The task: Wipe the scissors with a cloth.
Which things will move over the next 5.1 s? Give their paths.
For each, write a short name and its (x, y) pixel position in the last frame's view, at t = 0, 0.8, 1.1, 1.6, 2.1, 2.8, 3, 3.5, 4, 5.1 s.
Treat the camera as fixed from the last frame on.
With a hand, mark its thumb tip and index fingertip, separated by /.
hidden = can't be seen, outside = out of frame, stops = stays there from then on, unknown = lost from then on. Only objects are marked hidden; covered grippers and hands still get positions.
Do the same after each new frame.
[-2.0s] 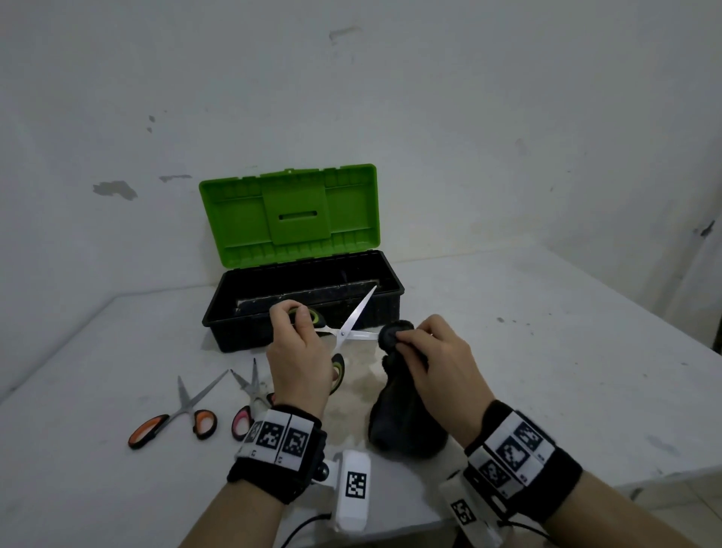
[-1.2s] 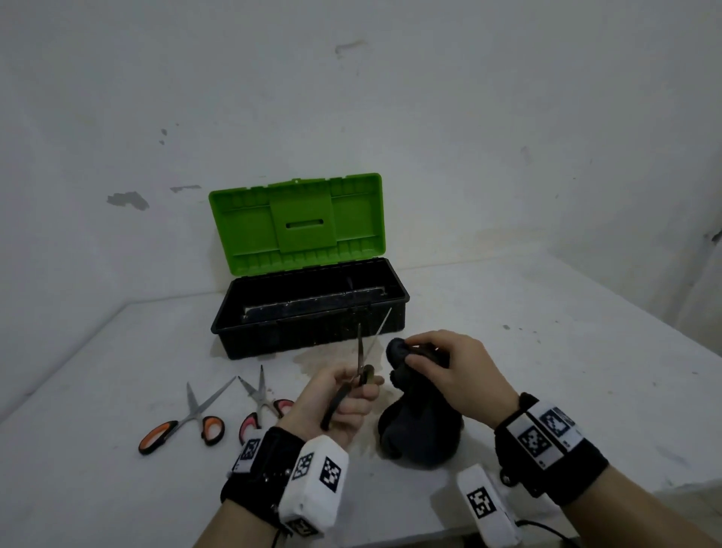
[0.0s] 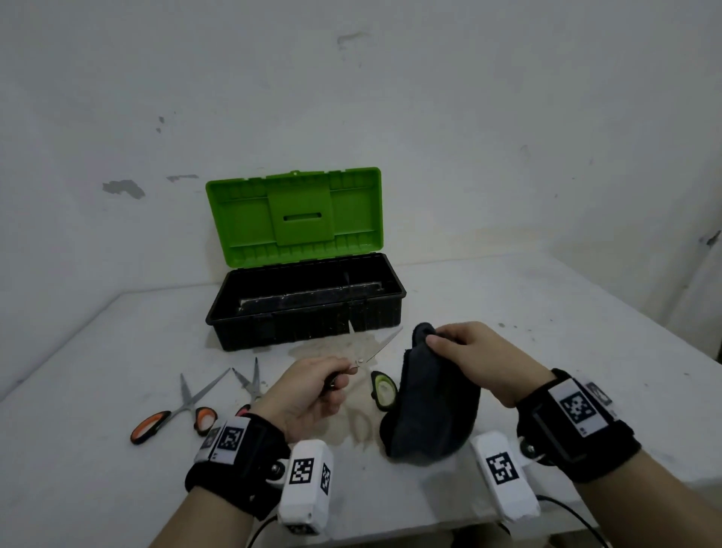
green-and-black handled scissors: (360, 363) (376, 358) (376, 356) (374, 361) (367, 365) (385, 352) (387, 359) (375, 362) (387, 366) (364, 352)
dark grey and yellow cloth: (430, 402) (416, 422) (413, 422) (410, 427) (426, 394) (414, 405) (414, 411) (430, 371) (416, 396) (400, 388)
left hand: (348, 360)/(356, 371) (362, 359)/(363, 370) (377, 362)/(369, 369) (379, 378)/(366, 379) (373, 380)/(360, 383) (390, 367)/(377, 375) (395, 375)/(382, 380) (381, 379)/(363, 384) (392, 375)/(384, 382) (374, 363)/(355, 375)
right hand: (427, 338)/(422, 354) (394, 363)/(395, 353) (392, 360)/(391, 352) (385, 369)/(384, 359) (417, 334)/(420, 332) (395, 337)/(390, 342) (395, 343)/(397, 353) (449, 306)/(438, 314) (395, 342)/(394, 351) (373, 329)/(374, 335)

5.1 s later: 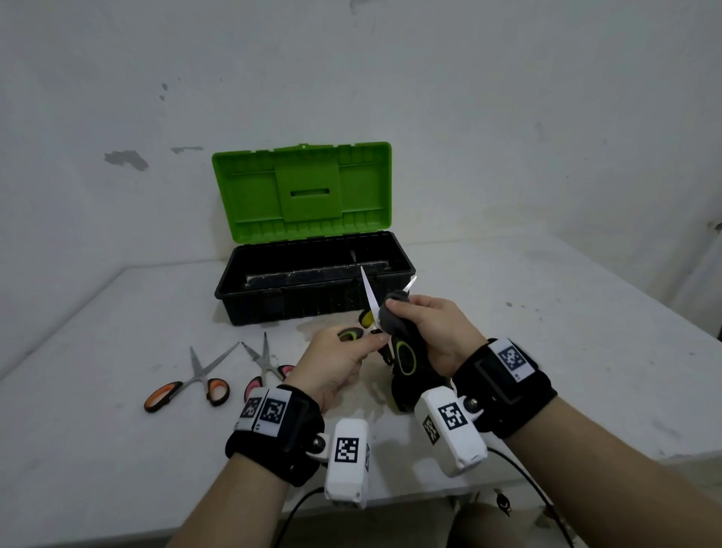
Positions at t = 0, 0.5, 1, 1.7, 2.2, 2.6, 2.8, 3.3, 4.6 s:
green-and-black handled scissors: (378, 325) (376, 313) (387, 329) (366, 314) (362, 326) (357, 343) (358, 339) (365, 336) (374, 330)
dark grey and yellow cloth: (413, 362) (416, 346) (417, 352) (402, 353) (427, 354) (420, 363) (424, 353) (407, 364) (414, 360)
left hand: (387, 337)/(369, 347) (382, 327)/(364, 335) (393, 341)/(372, 349) (324, 290)/(334, 306) (331, 293)/(338, 308) (326, 298)/(335, 304) (325, 294)/(332, 303) (340, 295)/(344, 304) (346, 285)/(352, 298)
right hand: (386, 304)/(387, 310) (410, 291)/(399, 298) (402, 300)/(399, 309) (403, 314)/(401, 323) (428, 308)/(428, 309) (408, 322)/(410, 323) (427, 304)/(421, 310) (382, 324)/(379, 328) (391, 318)/(384, 323)

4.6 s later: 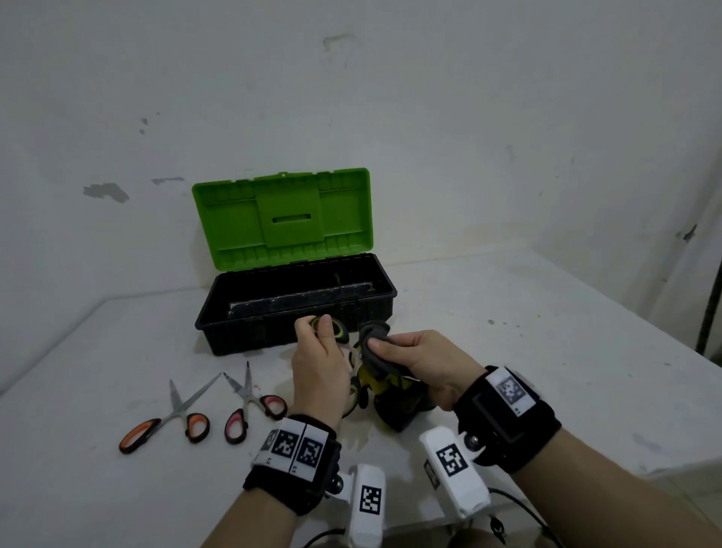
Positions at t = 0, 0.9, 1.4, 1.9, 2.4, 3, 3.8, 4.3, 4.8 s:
green-and-black handled scissors: (353, 357) (354, 358) (358, 362) (352, 367) (350, 364) (350, 359) (337, 336) (354, 337) (394, 311)
dark grey and yellow cloth: (394, 386) (402, 375) (397, 376) (413, 377) (393, 403) (392, 407) (430, 389) (426, 396) (415, 401)
left hand: (323, 313)/(330, 326) (317, 320)/(323, 330) (330, 320)/(334, 329) (316, 326)/(323, 342) (325, 318)/(330, 332) (318, 316)/(323, 331) (293, 309)/(304, 323) (314, 336)/(324, 335) (353, 329)/(367, 334)
right hand: (369, 344)/(363, 349) (390, 333)/(381, 341) (380, 334)/(391, 348) (407, 323)/(400, 328) (360, 367)/(358, 369) (362, 372)/(358, 373) (442, 317)/(444, 318) (423, 334)/(429, 326) (407, 325)/(416, 325)

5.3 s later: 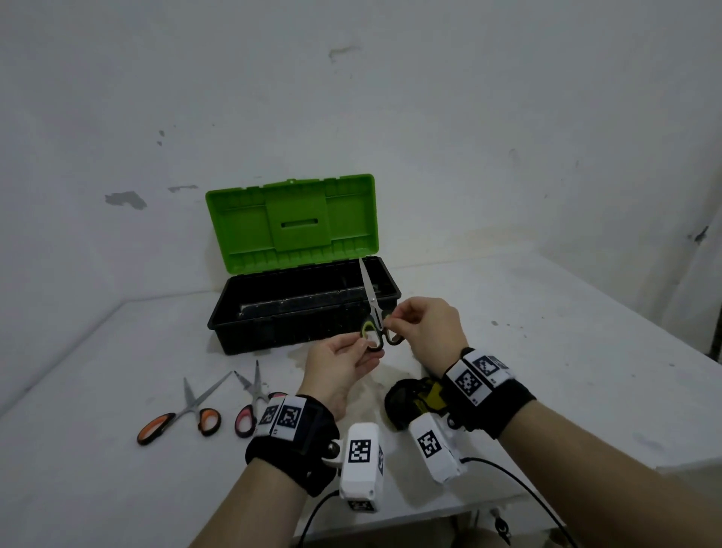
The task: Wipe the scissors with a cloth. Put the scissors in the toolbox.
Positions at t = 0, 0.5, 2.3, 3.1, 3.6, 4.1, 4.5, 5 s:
dark grey and yellow cloth: (414, 401) (414, 401) (414, 401) (444, 378) (233, 352) (206, 376) (255, 362) (299, 382)
pink-and-black handled scissors: (256, 392) (256, 392) (256, 392) (256, 392) (256, 392) (261, 397) (334, 366) (362, 361)
left hand: (363, 341)/(367, 336) (359, 337)/(361, 333) (221, 315)/(218, 311) (441, 413)/(433, 389) (231, 334)/(220, 334) (192, 355)/(197, 349) (252, 321)/(256, 326) (290, 338)/(296, 340)
right hand: (385, 320)/(391, 324) (371, 330)/(394, 339) (316, 296)/(327, 300) (458, 334)/(452, 330) (310, 388)/(328, 384) (275, 404)/(294, 398) (337, 366)/(352, 371) (363, 355)/(371, 365)

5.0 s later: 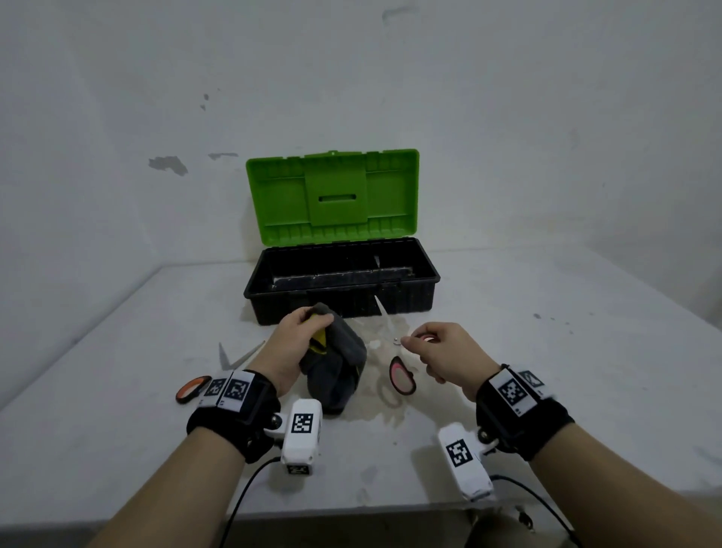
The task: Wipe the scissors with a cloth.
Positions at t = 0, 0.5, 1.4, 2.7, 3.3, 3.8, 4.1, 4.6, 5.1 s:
dark grey and yellow cloth: (334, 358) (341, 359) (346, 372) (358, 359) (366, 360) (349, 355) (362, 360) (368, 364) (378, 366)
pink-and-black handled scissors: (398, 342) (387, 332) (388, 344) (377, 337) (379, 336) (379, 351) (390, 354) (395, 347) (408, 331)
left hand: (328, 313)/(334, 316) (327, 332)/(324, 313) (343, 342)/(353, 335) (356, 321)/(363, 325) (368, 324)/(373, 329) (351, 318)/(356, 317) (367, 324)/(371, 325) (367, 328)/(370, 328) (379, 325)/(380, 325)
right hand: (401, 336)/(409, 348) (394, 328)/(400, 341) (401, 341)/(403, 349) (390, 336)/(391, 346) (391, 334)/(389, 347) (386, 349)/(392, 365) (388, 333)/(389, 354) (407, 325)/(406, 336) (404, 317)/(389, 327)

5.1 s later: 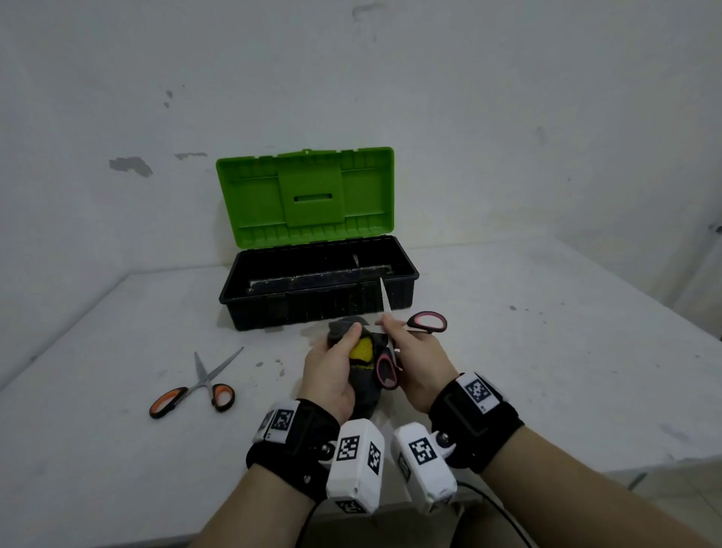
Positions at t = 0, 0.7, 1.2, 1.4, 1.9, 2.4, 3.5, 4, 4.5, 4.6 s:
dark grey and yellow cloth: (361, 366) (380, 373) (380, 368) (381, 370) (376, 372) (371, 371) (358, 369) (372, 372) (358, 371) (352, 373)
pink-and-black handled scissors: (390, 329) (399, 324) (395, 319) (389, 327) (393, 319) (396, 321) (412, 321) (389, 321) (426, 315) (426, 321)
left hand: (361, 325)/(362, 324) (379, 332)/(385, 336) (378, 326)/(392, 331) (385, 330)/(392, 333) (379, 324)/(386, 333) (365, 321)/(375, 327) (341, 320)/(359, 332) (383, 332)/(385, 338) (340, 325)/(350, 335) (327, 322)/(340, 330)
right hand: (385, 315)/(371, 326) (400, 317)/(411, 336) (395, 312)/(399, 331) (391, 320)/(393, 338) (395, 310)/(400, 331) (398, 312)/(394, 333) (413, 309)/(415, 322) (391, 315)/(393, 330) (424, 306)/(429, 319) (427, 302)/(426, 317)

